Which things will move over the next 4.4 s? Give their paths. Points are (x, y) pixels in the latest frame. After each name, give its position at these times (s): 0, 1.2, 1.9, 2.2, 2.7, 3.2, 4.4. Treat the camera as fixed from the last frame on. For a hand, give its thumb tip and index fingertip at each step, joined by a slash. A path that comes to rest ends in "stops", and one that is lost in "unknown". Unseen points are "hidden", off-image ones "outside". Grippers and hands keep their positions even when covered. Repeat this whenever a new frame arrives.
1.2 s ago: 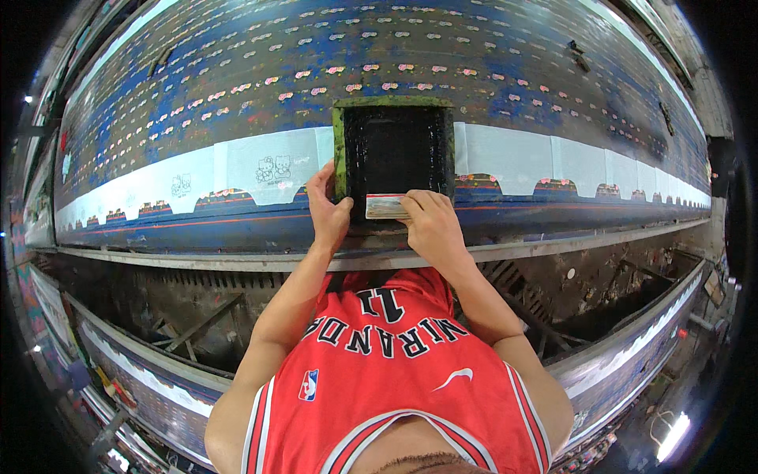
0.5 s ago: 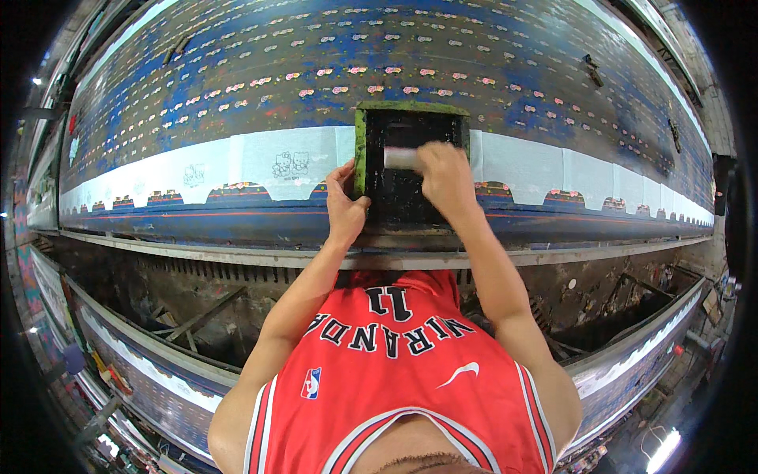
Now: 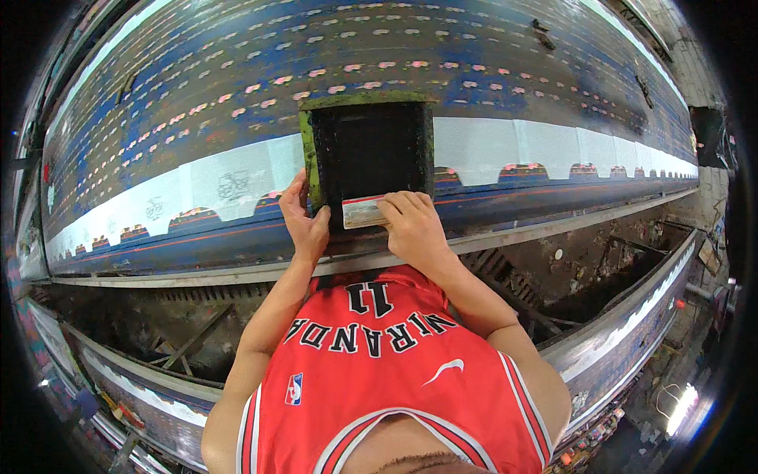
green screen-printing frame: (371, 164) (468, 157) (468, 158) (468, 158) (536, 154) (544, 157) (566, 154)
squeegee with red stripe: (373, 211) (486, 197) (476, 131) (485, 196) (551, 188) (564, 190) (584, 189)
left hand: (324, 208)/(300, 177) (429, 189)/(413, 158) (432, 190)/(409, 157) (433, 188)/(409, 158) (512, 179)/(490, 155) (522, 180)/(507, 149) (547, 180)/(532, 155)
right hand: (390, 221)/(383, 206) (498, 205)/(494, 193) (489, 144)/(487, 135) (496, 205)/(493, 193) (557, 196)/(557, 184) (569, 195)/(569, 186) (589, 197)/(589, 186)

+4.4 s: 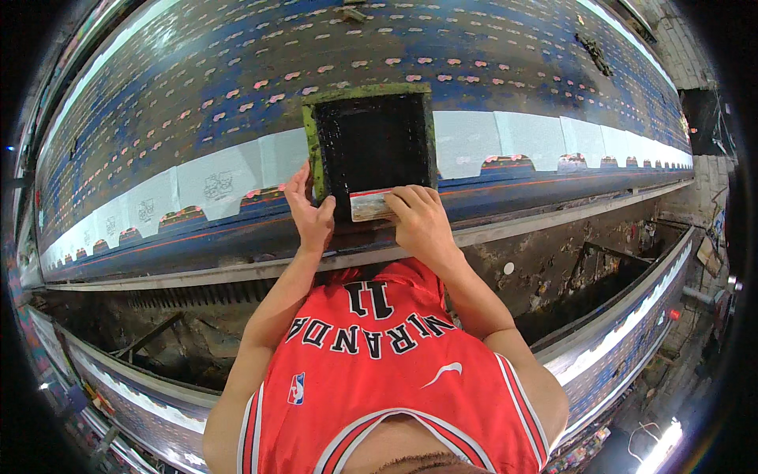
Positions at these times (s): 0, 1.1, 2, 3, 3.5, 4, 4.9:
green screen-printing frame: (372, 155) (448, 153) (448, 153) (530, 146) (529, 147) (528, 149) (534, 150)
squeegee with red stripe: (380, 204) (467, 179) (467, 191) (552, 177) (546, 142) (551, 184) (544, 188)
left hand: (332, 197)/(300, 170) (408, 182)/(388, 153) (410, 183)/(389, 155) (509, 171)/(489, 145) stops
right hand: (399, 214)/(389, 197) (479, 186)/(476, 174) (479, 196)/(474, 183) (556, 184)/(558, 173) (552, 147)/(553, 143) (557, 194)/(555, 183) (567, 174)/(566, 168)

